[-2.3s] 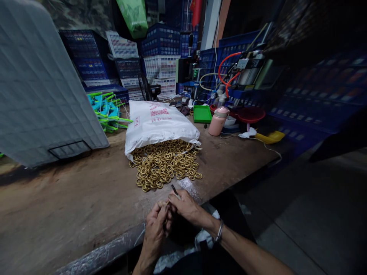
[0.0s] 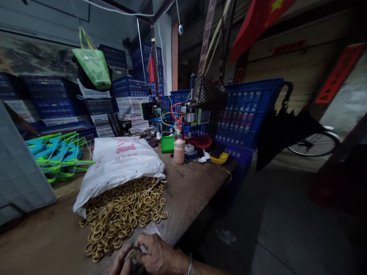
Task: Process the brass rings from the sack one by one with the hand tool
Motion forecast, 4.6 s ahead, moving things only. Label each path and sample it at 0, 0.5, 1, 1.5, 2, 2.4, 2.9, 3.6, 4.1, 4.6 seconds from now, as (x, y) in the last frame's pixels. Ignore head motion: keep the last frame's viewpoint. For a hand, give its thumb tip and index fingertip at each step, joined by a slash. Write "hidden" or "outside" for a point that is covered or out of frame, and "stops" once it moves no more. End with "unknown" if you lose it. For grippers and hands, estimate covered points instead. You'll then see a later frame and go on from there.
small knife with white-wrapped handle: (142, 249) (152, 229) (154, 232) (142, 260) (138, 268) (138, 269) (164, 202) (161, 207) (141, 246) (139, 245)
brass ring: (132, 252) (144, 246) (146, 244) (136, 254) (133, 260) (132, 260) (133, 271) hidden hidden hidden
right hand: (136, 254)/(137, 253) (148, 238)/(148, 242) (148, 236)/(148, 243) (151, 264)/(142, 261) (149, 270)/(138, 266) (146, 267)/(139, 265) (165, 205)/(163, 202) (159, 210)/(159, 208) (133, 249)/(136, 253) (132, 252)/(135, 260)

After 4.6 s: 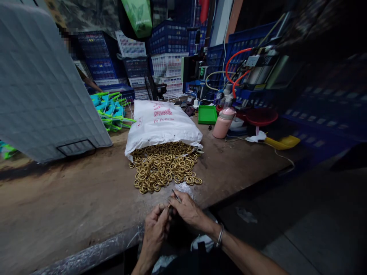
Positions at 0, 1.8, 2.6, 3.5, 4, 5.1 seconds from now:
small knife with white-wrapped handle: (176, 196) (183, 161) (176, 199) (174, 195) (168, 207) (164, 169)
right hand: (170, 199)/(172, 205) (186, 163)/(184, 162) (171, 200)/(169, 203) (167, 197)/(168, 204) (176, 211)/(168, 207) (170, 170)/(168, 168)

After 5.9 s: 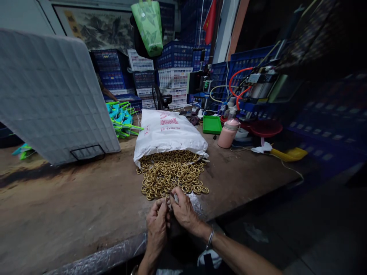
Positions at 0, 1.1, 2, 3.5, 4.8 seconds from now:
small knife with white-wrapped handle: (174, 197) (175, 197) (170, 210) (175, 199) (176, 204)
brass ring: (168, 198) (167, 208) (164, 208) hidden hidden
brass ring: hidden hidden hidden (170, 204) (167, 212)
left hand: (166, 201)/(167, 201) (166, 208)/(166, 215) (165, 210)/(165, 216) unknown
right hand: (172, 198)/(171, 197) (170, 200)/(169, 209) (176, 215)/(169, 211) (177, 201)/(173, 199) (168, 209)/(168, 212)

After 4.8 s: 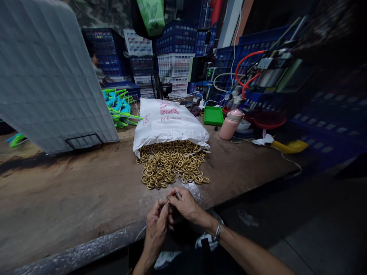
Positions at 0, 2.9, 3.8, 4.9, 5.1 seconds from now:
small knife with white-wrapped handle: (177, 193) (178, 189) (175, 187) (169, 191) (173, 181)
brass ring: hidden (167, 191) (169, 198) (166, 203) (168, 204)
left hand: (170, 202)/(170, 204) (166, 190)/(168, 197) (168, 198)/(170, 204) (165, 206)/(165, 210) (166, 208)/(168, 213)
right hand: (169, 198)/(169, 200) (169, 187)/(171, 192) (169, 191)/(172, 201) (177, 197)/(172, 191) (178, 186)/(174, 181)

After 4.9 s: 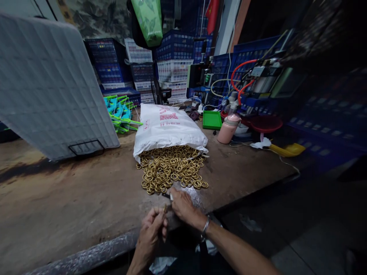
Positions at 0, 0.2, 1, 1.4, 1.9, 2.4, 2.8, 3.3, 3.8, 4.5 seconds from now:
small knife with white-wrapped handle: (169, 196) (173, 186) (176, 187) (176, 192) (172, 192) (174, 189) (173, 192) (173, 196) (168, 205) (172, 185)
brass ring: hidden hidden (169, 194) (166, 201) (166, 200) (167, 202) (167, 203) (166, 205) (164, 202) (162, 207)
left hand: (165, 211)/(165, 215) (166, 213)/(167, 218) (162, 202)/(162, 201) (163, 200)/(163, 198) (167, 200)/(166, 205) (165, 202)/(167, 207) (165, 201)/(165, 208) (164, 204)/(165, 211) (163, 203)/(164, 207) (160, 208)/(165, 214)
right hand: (177, 202)/(172, 196) (177, 191)/(174, 186) (170, 191)/(172, 196) (169, 201)/(172, 205) (167, 198)/(170, 202) (168, 194)/(171, 201) (168, 194)/(171, 203) (168, 196)/(170, 204) (173, 209)/(168, 205) (175, 190)/(173, 187)

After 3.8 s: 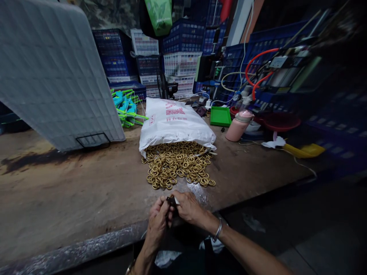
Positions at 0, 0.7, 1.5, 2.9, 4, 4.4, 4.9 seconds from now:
small knife with white-wrapped handle: (173, 201) (177, 181) (179, 186) (175, 192) (169, 198) (180, 164) (178, 155)
brass ring: hidden hidden (174, 191) (166, 199) (165, 203) (165, 206) hidden
left hand: (170, 199)/(169, 203) (166, 203)/(171, 209) (165, 196)/(164, 192) (166, 199)/(167, 207) (165, 203)/(165, 209) (164, 204)/(168, 211) (163, 203)/(166, 206)
right hand: (179, 205)/(173, 201) (181, 187)/(179, 183) (174, 184)/(175, 191) (167, 197)/(169, 199) (178, 203)/(172, 196) (184, 167)/(181, 165) (179, 157)/(179, 156)

